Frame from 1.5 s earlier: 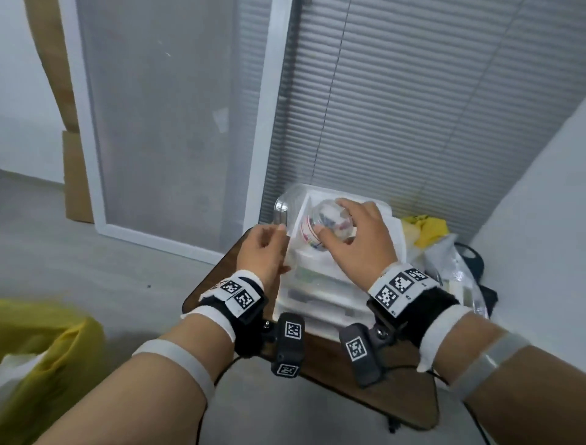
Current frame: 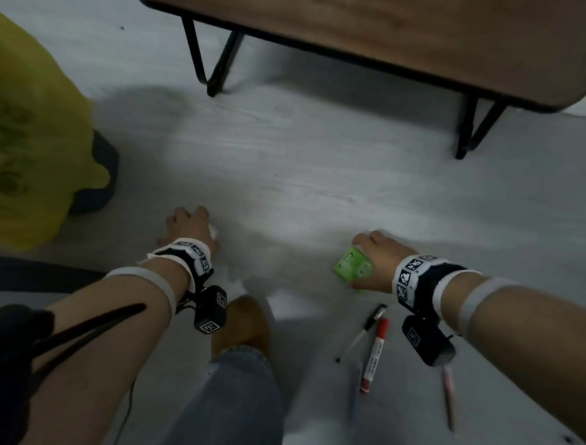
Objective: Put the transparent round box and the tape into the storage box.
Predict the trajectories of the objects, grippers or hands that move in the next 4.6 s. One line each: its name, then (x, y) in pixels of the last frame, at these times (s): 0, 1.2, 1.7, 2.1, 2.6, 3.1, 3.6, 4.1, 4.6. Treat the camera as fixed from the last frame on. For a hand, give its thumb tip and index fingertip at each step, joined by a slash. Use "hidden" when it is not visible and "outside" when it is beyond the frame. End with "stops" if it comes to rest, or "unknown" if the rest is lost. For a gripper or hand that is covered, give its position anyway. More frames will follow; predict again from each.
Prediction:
white tape roll: (211, 232) outside outside outside outside hidden hidden hidden hidden
small green pack: (353, 266) outside outside outside outside outside outside outside outside
right hand: (350, 286)/(353, 242) outside outside outside outside outside outside outside outside

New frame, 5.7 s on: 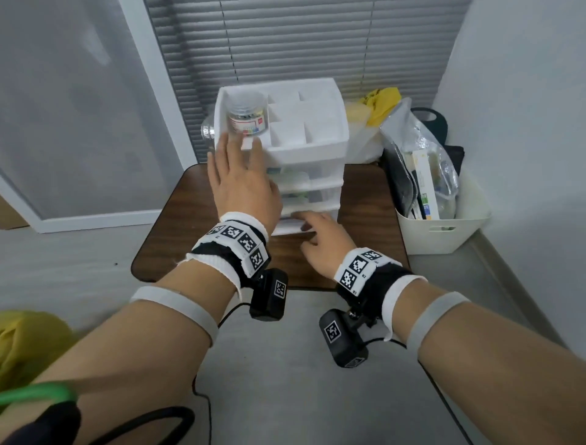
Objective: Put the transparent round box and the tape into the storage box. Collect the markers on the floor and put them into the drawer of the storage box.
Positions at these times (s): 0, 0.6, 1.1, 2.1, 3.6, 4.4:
left hand: (266, 182)/(259, 142) outside outside outside outside outside
right hand: (305, 242)/(292, 214) outside outside outside outside outside

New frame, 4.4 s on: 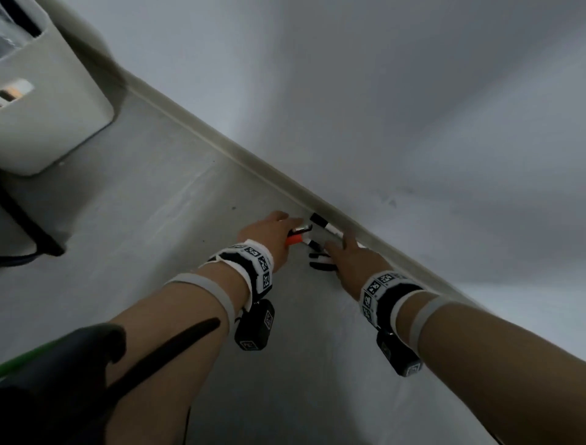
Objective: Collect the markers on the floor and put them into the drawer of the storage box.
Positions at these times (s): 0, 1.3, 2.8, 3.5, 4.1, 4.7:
red-capped marker with pens: (295, 238) outside outside hidden outside outside
bunch of black-and-white markers: (328, 240) outside hidden hidden hidden hidden
left hand: (289, 238)/(301, 217) outside outside unknown
right hand: (339, 268)/(327, 243) outside unknown

